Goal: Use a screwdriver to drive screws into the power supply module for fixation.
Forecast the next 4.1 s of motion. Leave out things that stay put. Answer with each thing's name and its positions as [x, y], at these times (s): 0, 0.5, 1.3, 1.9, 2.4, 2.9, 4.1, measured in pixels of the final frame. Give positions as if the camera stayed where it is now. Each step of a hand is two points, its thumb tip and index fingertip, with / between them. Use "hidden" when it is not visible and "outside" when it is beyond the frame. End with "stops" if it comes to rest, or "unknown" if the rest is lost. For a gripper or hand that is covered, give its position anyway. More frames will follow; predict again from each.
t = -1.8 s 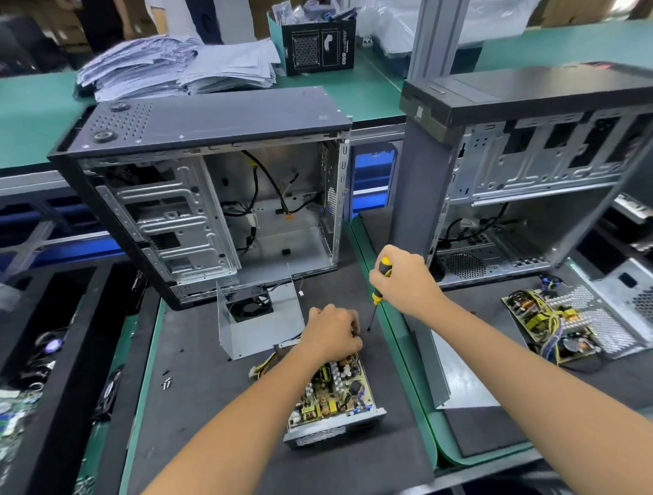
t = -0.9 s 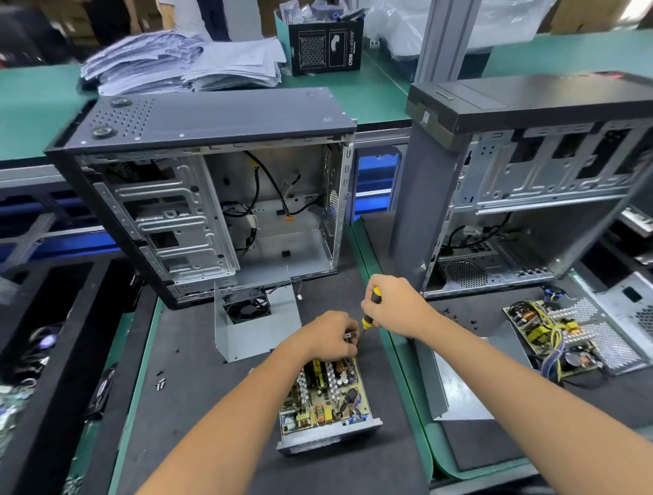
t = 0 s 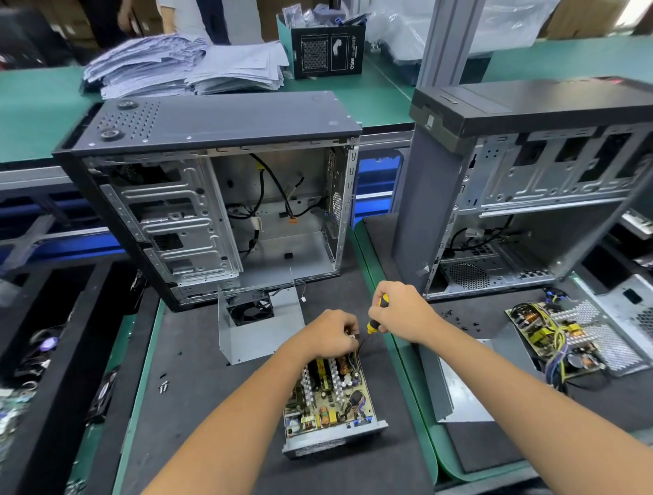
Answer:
yellow and black screwdriver: [374, 324] [373, 325] [372, 329] [367, 330] [366, 335] [362, 334] [360, 338]
left hand: [352, 341]/[354, 340] [351, 341]/[355, 342] [356, 349]/[357, 344] [347, 326]/[355, 340] [353, 342]/[353, 342] [358, 349]/[359, 341] [346, 343]/[349, 341]
right hand: [376, 308]/[376, 309] [374, 310]/[375, 312] [366, 323]/[371, 320] [367, 321]/[367, 321] [358, 317]/[379, 320] [360, 326]/[369, 319] [359, 323]/[371, 322]

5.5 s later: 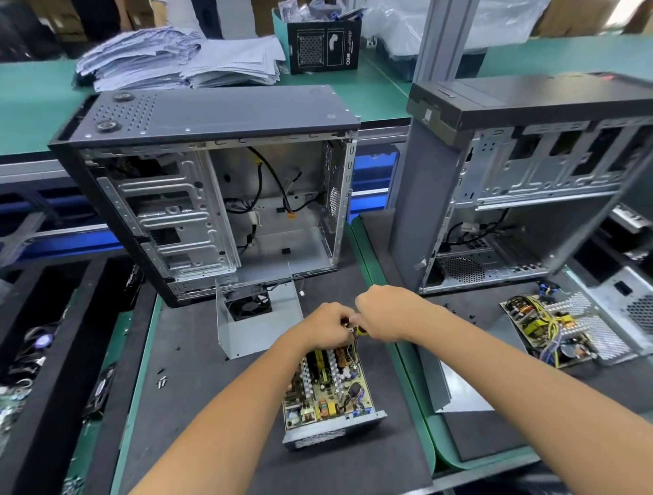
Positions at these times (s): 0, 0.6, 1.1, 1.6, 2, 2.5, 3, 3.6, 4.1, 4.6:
yellow and black screwdriver: [360, 330] [364, 327] [360, 330] [362, 327] [356, 331] [357, 331] [376, 316] [385, 360] [385, 359] [323, 263]
left hand: [344, 337]/[348, 336] [354, 342]/[353, 338] [343, 337]/[347, 334] [347, 337]/[348, 336] [347, 336]/[345, 335] [356, 346]/[357, 338] [357, 347]/[355, 336] [344, 337]/[351, 322] [343, 338]/[350, 323] [329, 302]/[327, 312]
right hand: [352, 312]/[368, 312] [375, 315]/[370, 317] [362, 308]/[369, 311] [370, 321]/[362, 312] [356, 318]/[359, 314] [356, 315]/[367, 314] [364, 293]/[383, 291] [369, 338]/[364, 347] [370, 343]/[362, 347] [322, 268]/[316, 268]

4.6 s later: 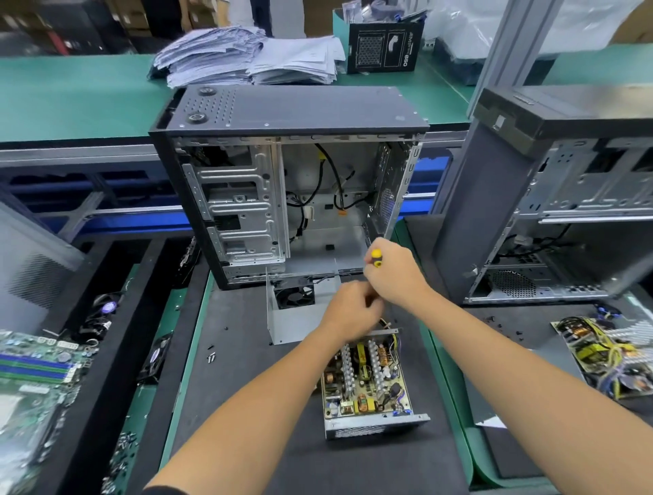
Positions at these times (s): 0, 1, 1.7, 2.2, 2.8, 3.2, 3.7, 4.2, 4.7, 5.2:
yellow and black screwdriver: [375, 261] [265, 305] [256, 287] [282, 258] [298, 259] [317, 258] [346, 266] [383, 303] [422, 356] [424, 371]
small screw: hidden hidden hidden [280, 288] [297, 287] [309, 286] [337, 304] hidden hidden hidden
left hand: [379, 300]/[376, 309] [270, 343]/[268, 338] [251, 296]/[249, 292] [280, 294]/[289, 290] [292, 292]/[300, 290] [305, 291]/[312, 288] [333, 306]/[342, 299] [390, 355]/[393, 339] [417, 393]/[421, 379] [407, 398]/[418, 388]
right hand: [374, 266]/[368, 265] [242, 271]/[263, 281] [250, 261]/[256, 262] [283, 225]/[292, 231] [299, 225]/[306, 230] [322, 227]/[326, 231] [348, 233]/[356, 235] [372, 282]/[382, 281] [419, 344]/[420, 343] [425, 357]/[425, 357]

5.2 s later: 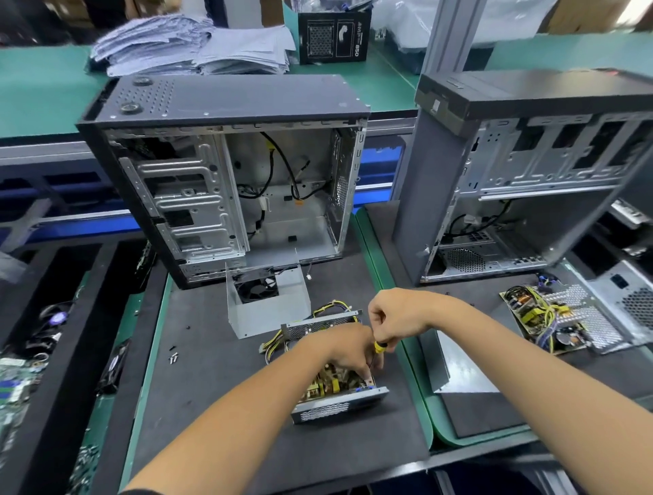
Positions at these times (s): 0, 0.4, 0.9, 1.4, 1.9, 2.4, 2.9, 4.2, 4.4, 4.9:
yellow and black screwdriver: [380, 346] [382, 354] [383, 356] [381, 354] [381, 353] [385, 354] [387, 350] [379, 340] [380, 341] [381, 329]
left hand: [368, 375]/[379, 364] [355, 353]/[368, 356] [367, 372]/[371, 364] [358, 357]/[370, 366] [367, 363]/[369, 365] [376, 374]/[370, 368] [373, 370]/[368, 364] [372, 369]/[360, 362] [372, 366]/[366, 365] [360, 356]/[360, 355]
right hand: [380, 333]/[379, 333] [385, 341]/[383, 340] [389, 348]/[387, 349] [387, 347]/[384, 345] [387, 345]/[383, 344] [388, 348]/[386, 346] [392, 343]/[390, 342] [377, 329]/[380, 327] [382, 331]/[384, 332] [383, 319]/[384, 314]

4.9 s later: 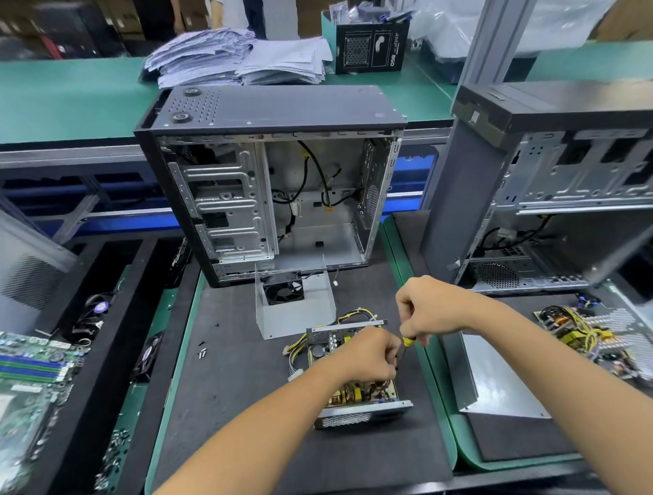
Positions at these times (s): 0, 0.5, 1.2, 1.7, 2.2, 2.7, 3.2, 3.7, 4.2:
yellow and black screwdriver: [408, 341] [418, 337] [424, 322] [423, 316] [432, 314] [422, 319] [421, 318] [420, 316] [418, 332]
small screw: hidden hidden hidden hidden [408, 343] [399, 346] [400, 343] [396, 347] hidden
left hand: [383, 367]/[384, 366] [382, 346]/[391, 346] [403, 349]/[404, 333] [409, 347]/[400, 341] [390, 341]/[396, 343] [394, 349]/[397, 346] [395, 347]/[403, 345] [394, 350]/[399, 351] [396, 358]/[396, 359]
right hand: [411, 331]/[412, 326] [422, 327]/[420, 327] [427, 310]/[429, 312] [428, 304]/[431, 306] [437, 299]/[441, 302] [425, 304]/[430, 307] [423, 305]/[428, 308] [423, 302]/[428, 305] [422, 319]/[424, 322]

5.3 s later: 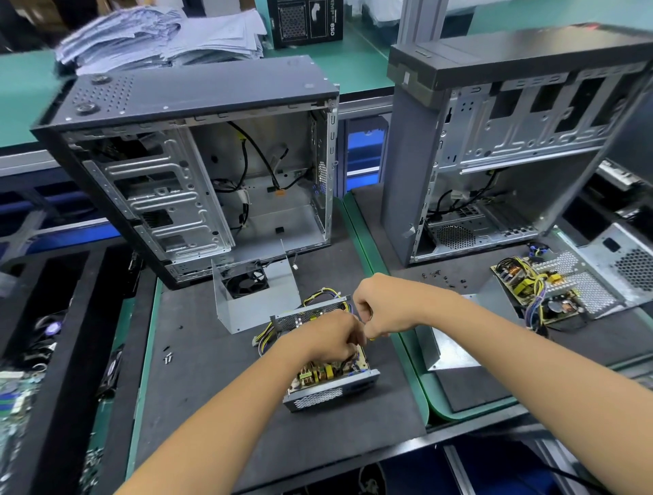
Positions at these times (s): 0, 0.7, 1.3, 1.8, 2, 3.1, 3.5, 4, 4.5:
yellow and black screwdriver: [364, 329] [358, 336] [364, 347] [362, 343] [363, 346] [360, 341] hidden hidden hidden
left hand: [350, 344]/[361, 343] [343, 342]/[349, 346] [343, 338]/[345, 347] [342, 341]/[350, 341] [342, 340]/[348, 342] [340, 339]/[348, 337] [339, 340]/[349, 340] [341, 339]/[349, 338] [337, 339]/[345, 338]
right hand: [373, 329]/[373, 326] [368, 336]/[369, 331] [373, 339]/[369, 336] [364, 329]/[359, 323] [357, 317]/[357, 318] [367, 333]/[353, 316] [351, 326]/[354, 313] [355, 327]/[354, 314] [349, 330]/[349, 319]

